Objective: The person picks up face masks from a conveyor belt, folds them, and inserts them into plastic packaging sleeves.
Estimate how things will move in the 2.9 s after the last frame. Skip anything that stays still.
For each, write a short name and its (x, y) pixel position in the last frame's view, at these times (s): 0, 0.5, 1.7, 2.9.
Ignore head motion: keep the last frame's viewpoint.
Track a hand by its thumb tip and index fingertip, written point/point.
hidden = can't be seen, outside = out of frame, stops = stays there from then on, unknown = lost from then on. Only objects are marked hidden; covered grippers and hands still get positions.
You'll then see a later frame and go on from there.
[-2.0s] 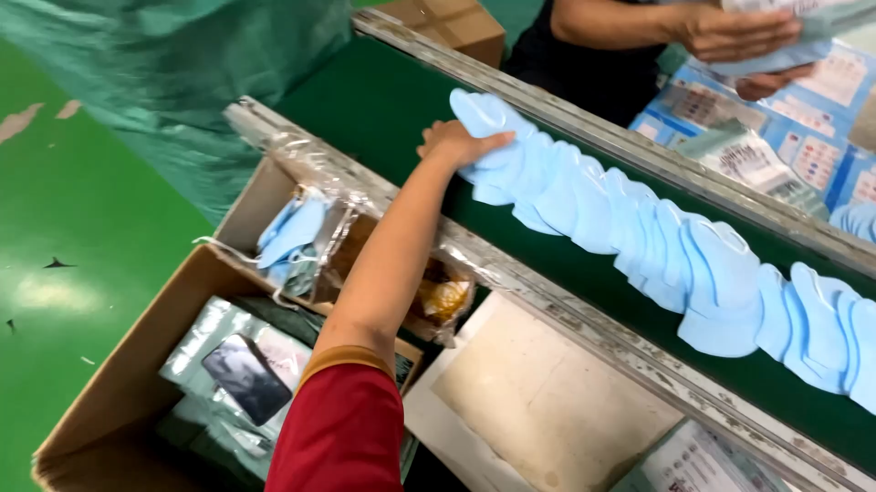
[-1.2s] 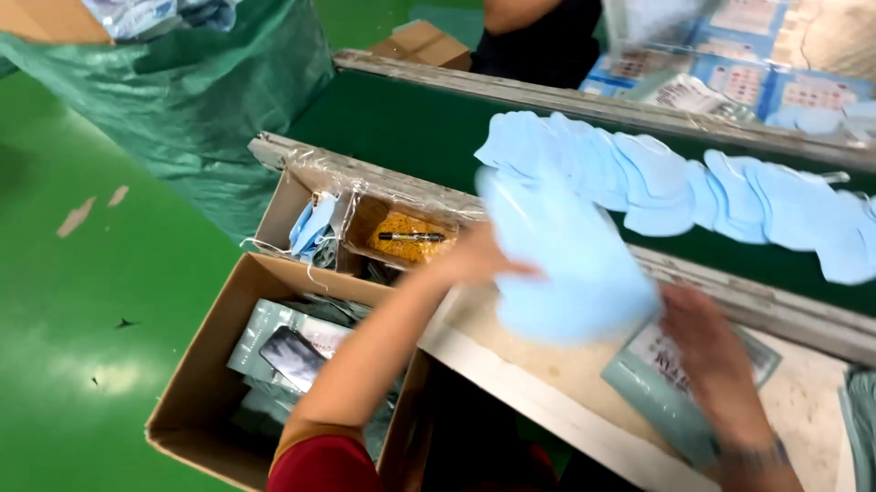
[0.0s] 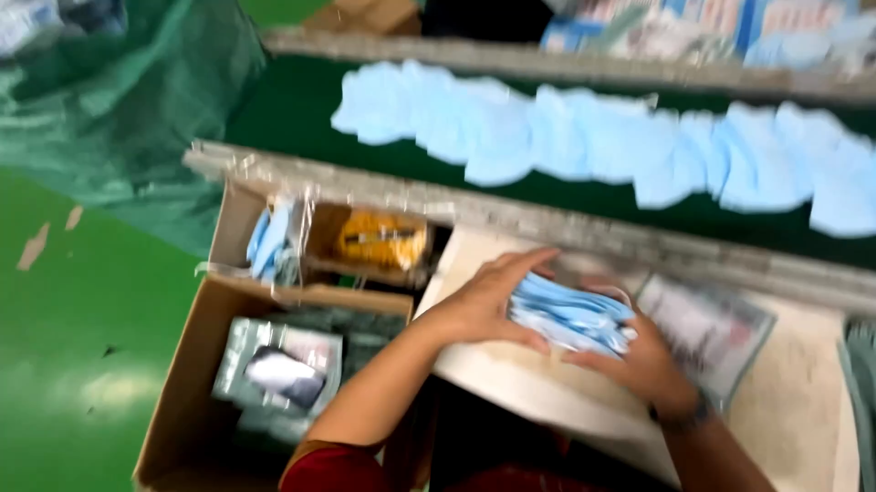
stack of blue face masks: (572, 314) (535, 365) (544, 439) (598, 418)
printed plastic sleeve: (701, 335) (701, 335) (650, 359) (721, 434)
left hand: (537, 347)/(550, 245) (523, 379)/(523, 322) (531, 446)/(537, 400) (581, 415)/(585, 391)
right hand: (571, 359)/(574, 305) (538, 380)/(545, 316) (633, 422)/(635, 406) (658, 408)/(641, 390)

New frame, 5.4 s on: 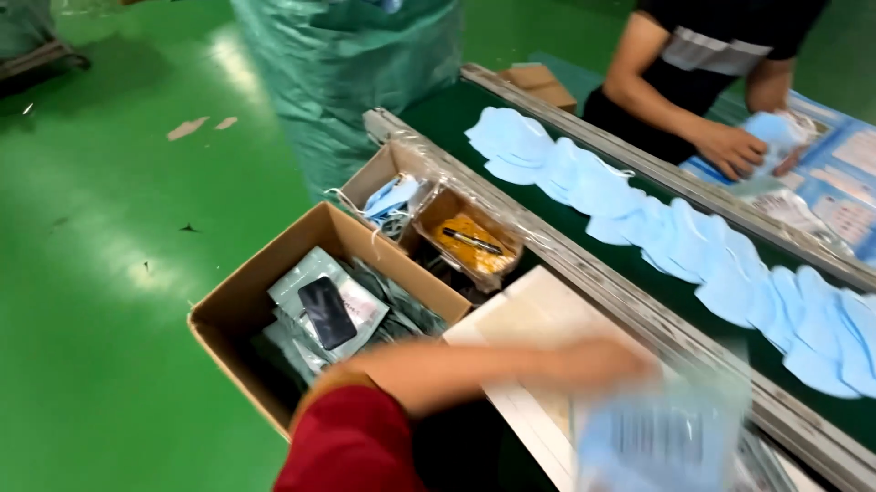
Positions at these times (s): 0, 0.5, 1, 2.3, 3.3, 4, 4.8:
stack of blue face masks: (511, 144) (497, 145) (498, 131) outside outside outside outside
printed plastic sleeve: (718, 491) (718, 491) (718, 491) (718, 491) outside outside outside
left hand: (628, 364)/(638, 356) (493, 120)/(457, 112) (503, 141)/(480, 105) outside/(599, 463) outside outside outside

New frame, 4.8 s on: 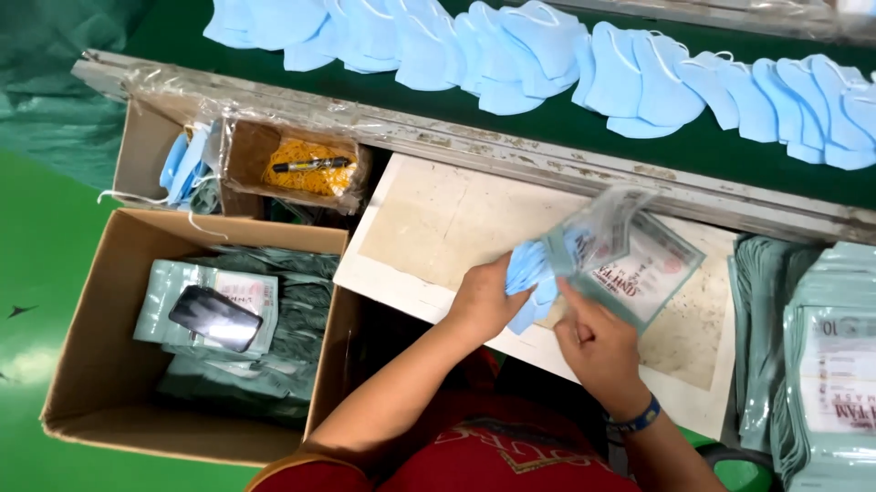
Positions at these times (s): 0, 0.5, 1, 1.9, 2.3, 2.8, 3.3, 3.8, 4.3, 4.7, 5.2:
stack of blue face masks: (539, 277) (534, 264) (553, 246) (582, 358) (572, 357) (574, 355) (574, 329) outside hidden hidden hidden
stack of blue face masks: hidden hidden hidden hidden hidden (384, 13) (384, 13) (384, 13) (439, 14) (456, 123) (489, 273)
printed plastic sleeve: (602, 249) (596, 244) (598, 229) (590, 346) (576, 348) (577, 346) (580, 317) outside hidden hidden hidden
left hand: (537, 284)/(532, 253) (526, 267)/(521, 257) (545, 270)/(552, 261) (554, 341)/(563, 313) (562, 331)/(556, 315) (558, 325)/(544, 315) (560, 302)/(548, 285) outside (429, 15)/outside (442, 149)/(413, 70) (479, 310)/(474, 242)
right hand: (558, 318)/(567, 270) (553, 287)/(553, 256) (549, 302)/(551, 256) (594, 333)/(587, 312) (592, 327)/(589, 317) (624, 327)/(619, 313) (625, 298)/(624, 288) (622, 156)/(626, 113) (421, 91)/(453, 50) (478, 149)/(488, 102) (493, 309)/(495, 256)

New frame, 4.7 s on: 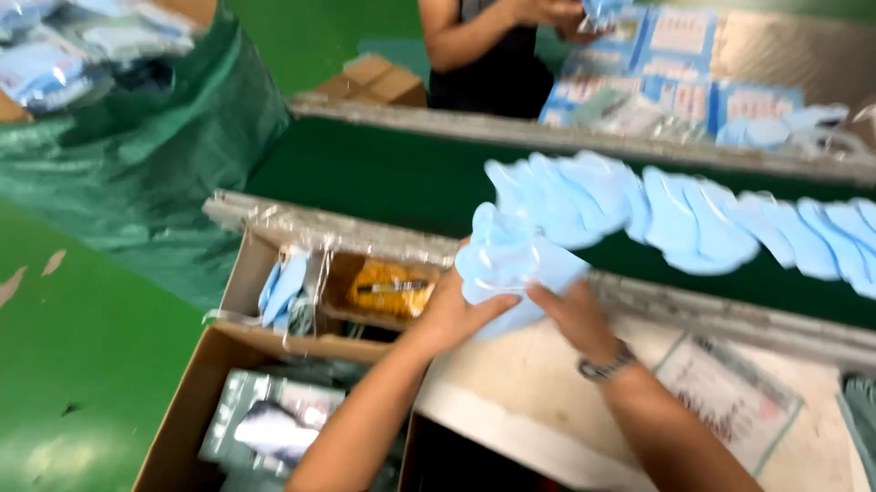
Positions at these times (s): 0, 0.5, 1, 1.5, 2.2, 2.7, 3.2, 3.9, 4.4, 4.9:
stack of blue face masks: (513, 273) (541, 415) (550, 454) outside outside (597, 434) (613, 410) outside outside outside
printed plastic sleeve: (721, 403) (721, 403) (721, 403) (721, 403) (715, 436) (694, 434) (700, 440) outside outside outside
left hand: (508, 299)/(485, 236) (538, 458)/(528, 382) (535, 461)/(540, 416) outside/(572, 472) outside/(625, 473) (604, 440)/(603, 415) (606, 431)/(606, 412) outside outside outside
right hand: (535, 297)/(539, 257) (552, 458)/(549, 397) (561, 461)/(562, 416) (649, 463)/(653, 436) (667, 428)/(654, 413) (636, 433)/(638, 405) (615, 438)/(624, 398) outside outside outside

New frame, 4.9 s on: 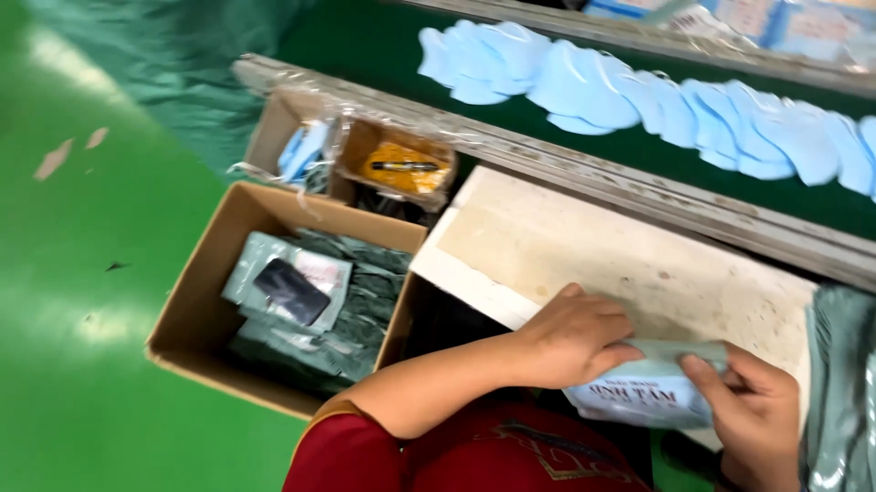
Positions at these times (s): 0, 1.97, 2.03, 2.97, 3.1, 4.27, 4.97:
stack of printed plastic sleeves: hidden outside outside outside outside (618, 186) (507, 11)
small bunch of printed plastic sleeves: hidden hidden hidden hidden hidden (733, 107) outside
left hand: (632, 357)/(618, 344) outside outside outside (755, 17)/outside (541, 173)/(541, 172) (459, 45)/(460, 33)

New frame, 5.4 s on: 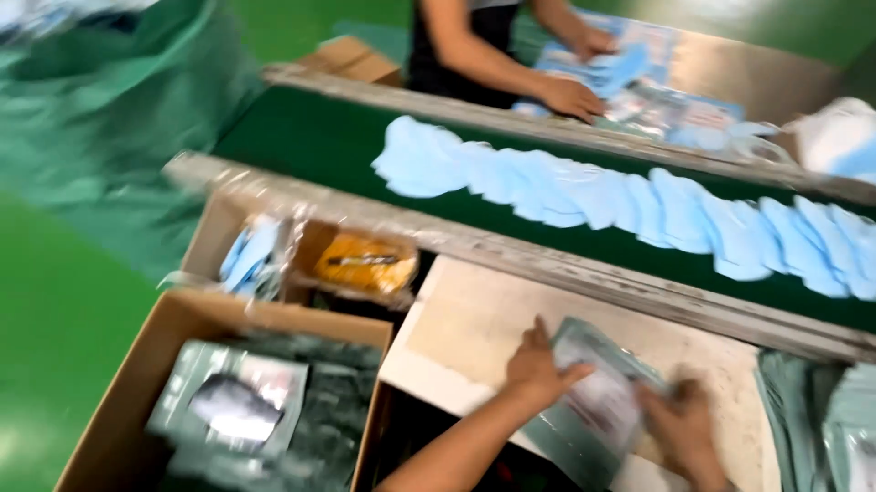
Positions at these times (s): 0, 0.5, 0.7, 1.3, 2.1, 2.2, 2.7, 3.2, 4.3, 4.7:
stack of blue face masks: (418, 157) (349, 171) (325, 167) (343, 169) (436, 404) (431, 385) (434, 419) (460, 400) outside outside
stack of printed plastic sleeves: (595, 399) hidden hidden hidden outside stops
left hand: (591, 371)/(537, 317) (326, 146)/(266, 128) (304, 117)/(270, 134) (307, 167)/(271, 129) (414, 457)/(409, 398) (403, 435)/(405, 390) (405, 453)/(405, 404) (438, 460)/(423, 402) outside outside
right hand: (645, 389)/(669, 370) (539, 319)/(534, 283) (456, 272)/(449, 235) (379, 224)/(399, 172) (441, 465)/(444, 400) (440, 470)/(449, 398) (435, 475)/(455, 395) (439, 488)/(445, 433) outside/(554, 480) (546, 484)/(546, 464)

